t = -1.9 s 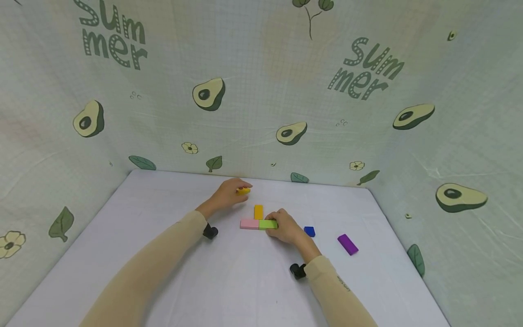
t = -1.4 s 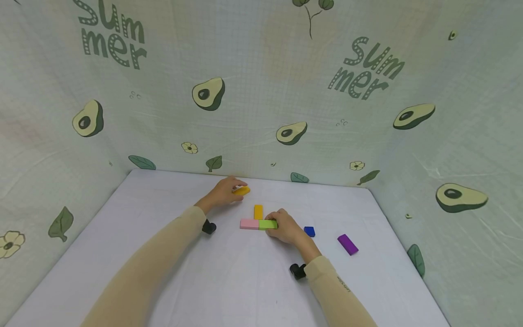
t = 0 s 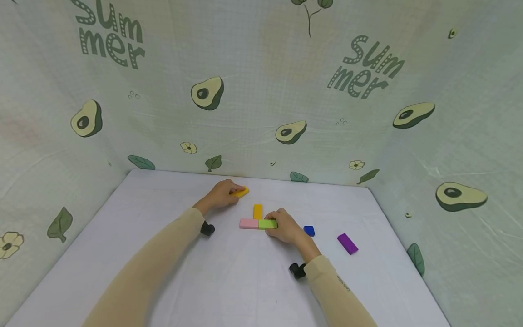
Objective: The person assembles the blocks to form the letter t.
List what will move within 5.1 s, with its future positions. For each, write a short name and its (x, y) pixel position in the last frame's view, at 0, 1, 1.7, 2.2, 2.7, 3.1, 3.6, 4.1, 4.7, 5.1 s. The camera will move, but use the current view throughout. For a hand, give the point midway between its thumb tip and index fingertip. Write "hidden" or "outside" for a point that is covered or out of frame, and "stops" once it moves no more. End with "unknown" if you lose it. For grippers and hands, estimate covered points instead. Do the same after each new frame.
long yellow block: (241, 193) (235, 197) (230, 202) (227, 205) (227, 209) (231, 215) (242, 230) (249, 237) (252, 239) (252, 240)
left hand: (242, 195) (237, 199) (231, 204) (229, 208) (229, 211) (234, 217) (246, 233) (253, 240) (256, 243) (257, 244)

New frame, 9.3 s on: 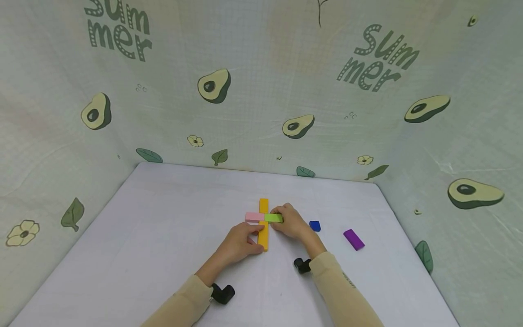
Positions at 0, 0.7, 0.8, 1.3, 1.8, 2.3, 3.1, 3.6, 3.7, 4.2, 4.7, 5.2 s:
right hand: (272, 222) (273, 222) (273, 222) (272, 222) (272, 222) (272, 223) (273, 223) (273, 223) (273, 223) (272, 222) (279, 221) (296, 223)

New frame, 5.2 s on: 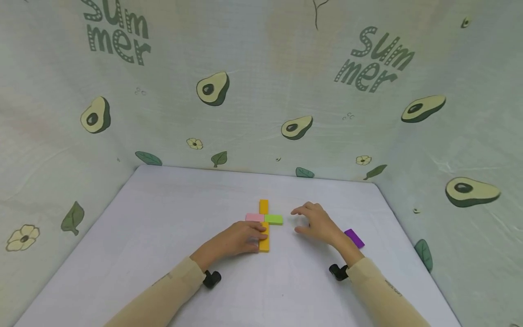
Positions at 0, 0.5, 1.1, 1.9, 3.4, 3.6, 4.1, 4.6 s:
small blue block: (315, 226) (315, 226) (314, 226) (315, 226) (308, 241) (304, 243) (294, 246) (285, 250)
right hand: (296, 224) (313, 226) (317, 229) (318, 230) (310, 246) (307, 248) (296, 253) (286, 256)

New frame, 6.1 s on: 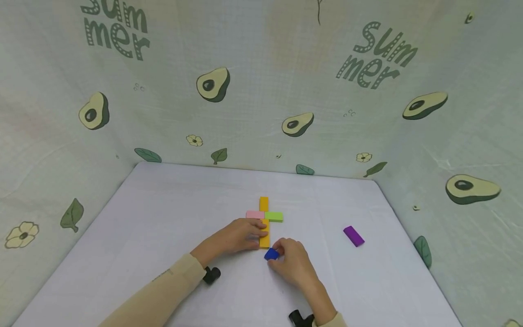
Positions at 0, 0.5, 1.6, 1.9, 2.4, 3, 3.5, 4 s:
right hand: (272, 261) (270, 261) (269, 261) (269, 261) (269, 261) (268, 261) (275, 263) (299, 251)

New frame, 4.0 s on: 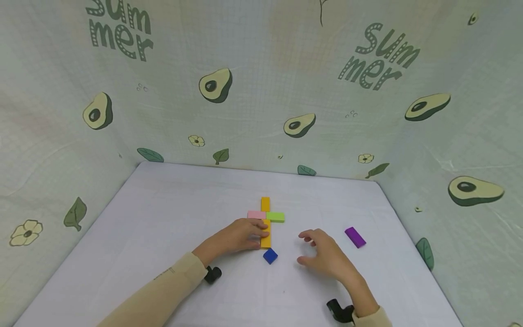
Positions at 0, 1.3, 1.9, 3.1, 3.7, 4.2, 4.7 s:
purple block: (355, 237) (355, 237) (355, 234) (352, 235) (344, 235) (332, 237) (321, 241)
right hand: (300, 252) (353, 236) (357, 235) (356, 239) (345, 239) (332, 241) (321, 245)

